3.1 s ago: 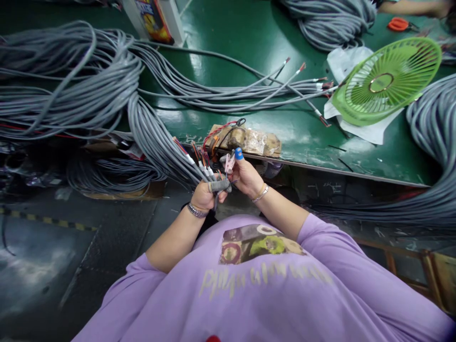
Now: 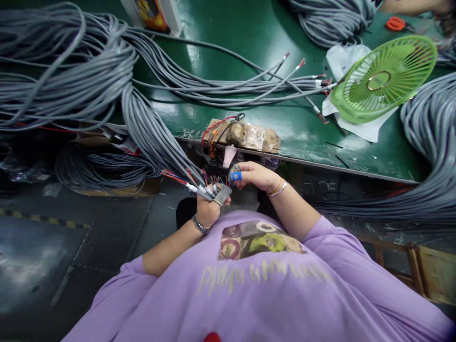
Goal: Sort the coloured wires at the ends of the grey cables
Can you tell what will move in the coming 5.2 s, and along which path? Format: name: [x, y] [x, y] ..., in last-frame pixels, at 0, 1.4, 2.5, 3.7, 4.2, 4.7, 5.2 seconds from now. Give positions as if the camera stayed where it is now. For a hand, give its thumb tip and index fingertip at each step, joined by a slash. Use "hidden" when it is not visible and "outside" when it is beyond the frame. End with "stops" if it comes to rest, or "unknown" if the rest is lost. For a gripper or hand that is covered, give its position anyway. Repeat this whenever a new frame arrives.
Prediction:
bundle of grey cables with coloured wire ends: [158, 141] [156, 139] [154, 138] stops
left hand: [230, 189]/[227, 192] [224, 180]/[224, 186] [226, 184]/[226, 189] [222, 180]/[222, 185] [229, 174]/[228, 178] [231, 175]/[229, 180] [227, 177]/[226, 183]
right hand: [230, 179]/[233, 179] [239, 145]/[230, 164] [229, 179]/[230, 179] [238, 158]/[241, 167] [240, 143]/[229, 162] [239, 138]/[223, 155] [233, 147]/[225, 159]

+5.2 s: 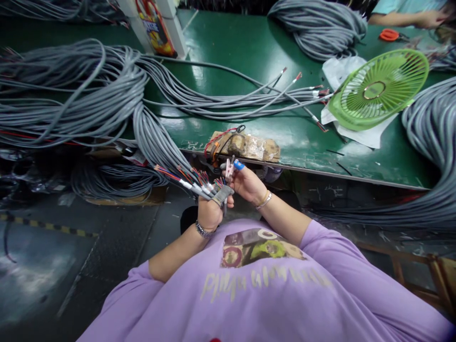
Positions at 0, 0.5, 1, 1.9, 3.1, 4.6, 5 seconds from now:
left hand: [229, 187]/[228, 192] [229, 184]/[228, 189] [228, 185]/[225, 191] [230, 183]/[227, 190] [224, 190]/[222, 193] [220, 192]/[221, 191] [230, 194]/[230, 189]
right hand: [235, 157]/[227, 169] [235, 153]/[226, 165] [235, 152]/[227, 165] [238, 152]/[226, 165] [229, 183]/[235, 187] [246, 159]/[235, 173] [242, 181]/[240, 182]

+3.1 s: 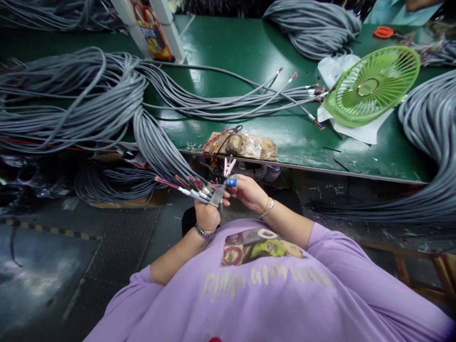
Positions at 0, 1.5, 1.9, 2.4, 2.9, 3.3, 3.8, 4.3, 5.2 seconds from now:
bundle of grey cables with coloured wire ends: [160, 152] [160, 152] [159, 157] [160, 160] [156, 163] [155, 163] [156, 165] [161, 162] [155, 157]
single grey cable: hidden hidden hidden hidden [230, 199] [226, 204] [210, 208] [203, 187] [203, 182]
left hand: [222, 188]/[222, 192] [218, 191]/[220, 190] [229, 193]/[229, 188] [237, 207]/[235, 201] [196, 217]/[204, 215] [202, 218]/[203, 207] [154, 220]/[185, 214] [110, 225]/[166, 219] [75, 221]/[96, 240]
right hand: [227, 182]/[234, 186] [244, 159]/[234, 172] [240, 180]/[239, 181] [230, 193]/[230, 192] [252, 177]/[253, 177] [244, 184]/[245, 183] [216, 205]/[217, 202] [204, 224]/[202, 217] [230, 194]/[222, 194]

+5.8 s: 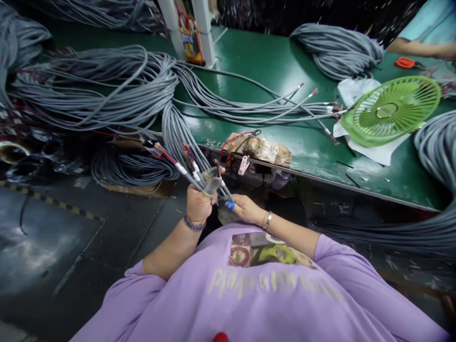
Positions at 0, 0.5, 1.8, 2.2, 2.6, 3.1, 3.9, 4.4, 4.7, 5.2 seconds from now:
left hand: [221, 178]/[220, 173] [230, 192]/[230, 203] [236, 192]/[233, 196] [234, 187]/[232, 194] [234, 190]/[233, 197] [232, 190]/[232, 194] [234, 191]/[231, 199] [240, 181]/[236, 188] [240, 183]/[238, 188] [239, 188]/[235, 196]
right hand: [226, 204]/[223, 207] [236, 193]/[233, 191] [235, 187]/[239, 189] [236, 188]/[241, 189] [233, 186]/[237, 188] [235, 187]/[238, 189] [252, 162]/[242, 175] [252, 153]/[241, 164] [252, 152]/[240, 163] [251, 155]/[240, 167]

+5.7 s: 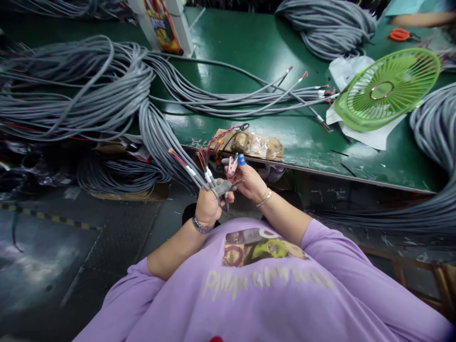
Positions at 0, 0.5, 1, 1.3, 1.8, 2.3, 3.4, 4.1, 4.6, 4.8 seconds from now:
left hand: [230, 182]/[229, 189] [230, 185]/[229, 190] [227, 183]/[226, 190] [229, 182]/[227, 187] [228, 187]/[226, 194] [229, 181]/[226, 188] [230, 181]/[227, 188] [230, 192]/[229, 199] [232, 193]/[230, 198] [234, 191]/[233, 196]
right hand: [240, 152]/[228, 167] [246, 150]/[230, 164] [240, 155]/[232, 167] [240, 150]/[229, 165] [245, 151]/[230, 164] [238, 155]/[230, 167] [239, 148]/[229, 163] [233, 181]/[231, 186] [232, 186]/[233, 188] [234, 186]/[237, 186]

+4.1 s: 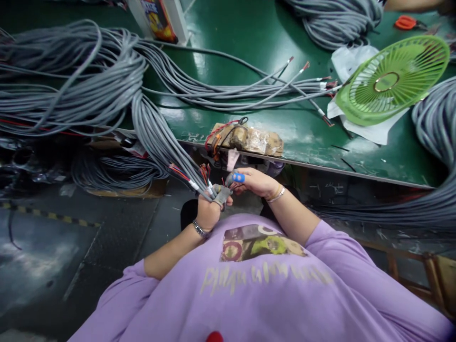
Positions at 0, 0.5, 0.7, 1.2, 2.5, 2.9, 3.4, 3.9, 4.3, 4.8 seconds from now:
left hand: [229, 189]/[227, 196] [231, 189]/[228, 195] [233, 188]/[231, 192] [228, 190]/[228, 196] [223, 185]/[222, 191] [228, 181]/[229, 188] [234, 181]/[232, 188] [228, 180]/[229, 187] [229, 179]/[228, 184] [226, 182]/[226, 187]
right hand: [231, 178]/[230, 183] [230, 183]/[231, 184] [232, 182]/[235, 183] [228, 180]/[231, 183] [238, 168]/[235, 178] [237, 149]/[229, 164] [239, 145]/[226, 160] [236, 152]/[230, 164] [237, 145]/[226, 158] [237, 147]/[226, 160]

